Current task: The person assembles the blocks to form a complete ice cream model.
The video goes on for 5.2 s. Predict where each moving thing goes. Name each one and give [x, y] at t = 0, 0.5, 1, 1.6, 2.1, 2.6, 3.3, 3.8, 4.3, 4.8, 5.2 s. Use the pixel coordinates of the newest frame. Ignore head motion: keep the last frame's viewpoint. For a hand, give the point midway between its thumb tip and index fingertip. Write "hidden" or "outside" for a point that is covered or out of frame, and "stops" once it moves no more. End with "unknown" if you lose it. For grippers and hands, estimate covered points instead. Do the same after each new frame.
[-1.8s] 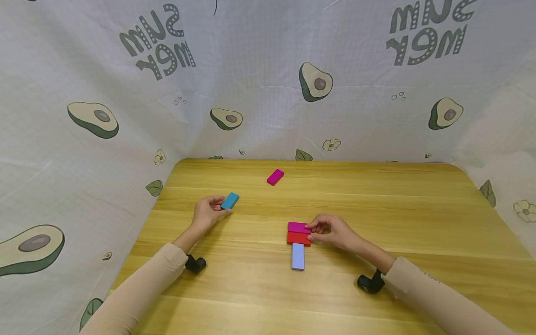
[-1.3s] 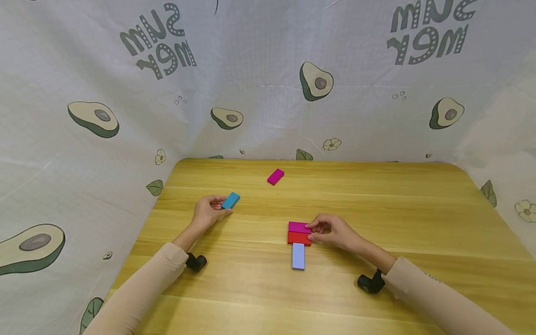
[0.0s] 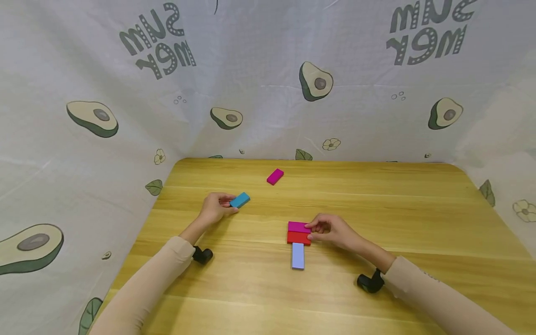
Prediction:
teal blue block: [240, 200] [244, 200] [246, 200] [250, 200] [254, 201] [259, 202] [269, 204] [273, 205] [278, 206] [281, 207] [283, 208]
left hand: [245, 204] [248, 204] [251, 204] [255, 204] [259, 205] [263, 205] [273, 207] [277, 208] [282, 209] [285, 210] [287, 211]

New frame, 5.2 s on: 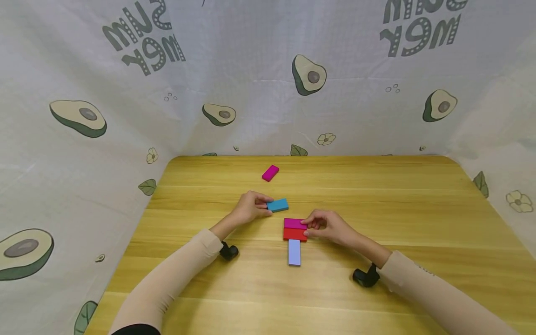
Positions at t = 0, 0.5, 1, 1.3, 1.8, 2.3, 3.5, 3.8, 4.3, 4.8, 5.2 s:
teal blue block: [278, 205] [282, 207] [285, 209] [286, 209] [289, 211] [291, 211] [294, 213] stops
left hand: [282, 208] [286, 209] [289, 210] [291, 211] [293, 212] [295, 212] stops

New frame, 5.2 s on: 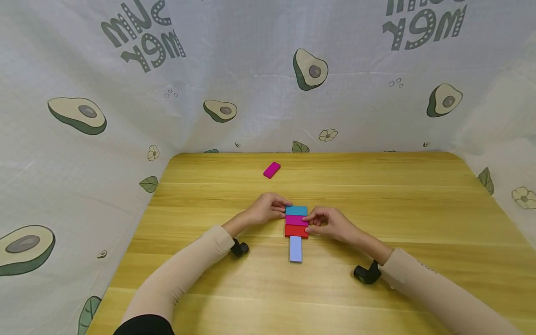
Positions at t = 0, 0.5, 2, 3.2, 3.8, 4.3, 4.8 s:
left hand: [299, 211] [299, 211] [297, 206] [277, 168] [278, 169] stops

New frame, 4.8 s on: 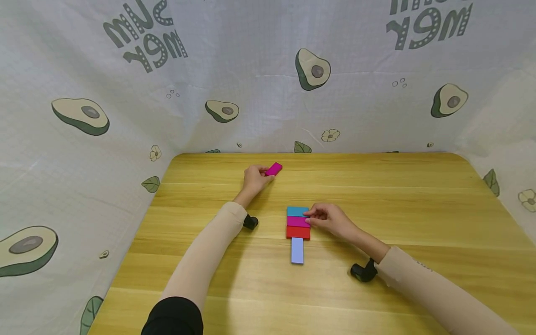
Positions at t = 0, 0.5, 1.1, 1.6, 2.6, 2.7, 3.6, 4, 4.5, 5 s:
magenta block: [274, 170] [274, 170] [274, 171] [275, 172] [278, 176] [278, 175] [282, 180] [285, 182] [287, 185] [288, 188]
left hand: [281, 173] [281, 173] [281, 174] [281, 175] [283, 177] [284, 178] [287, 181] [291, 184] [292, 187] [293, 189]

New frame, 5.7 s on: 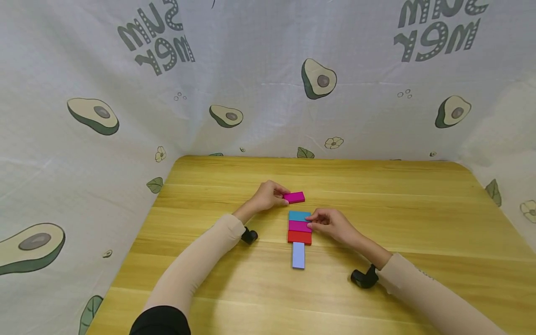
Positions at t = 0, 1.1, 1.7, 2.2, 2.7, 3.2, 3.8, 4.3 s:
magenta block: [294, 197] [298, 203] [299, 204] stops

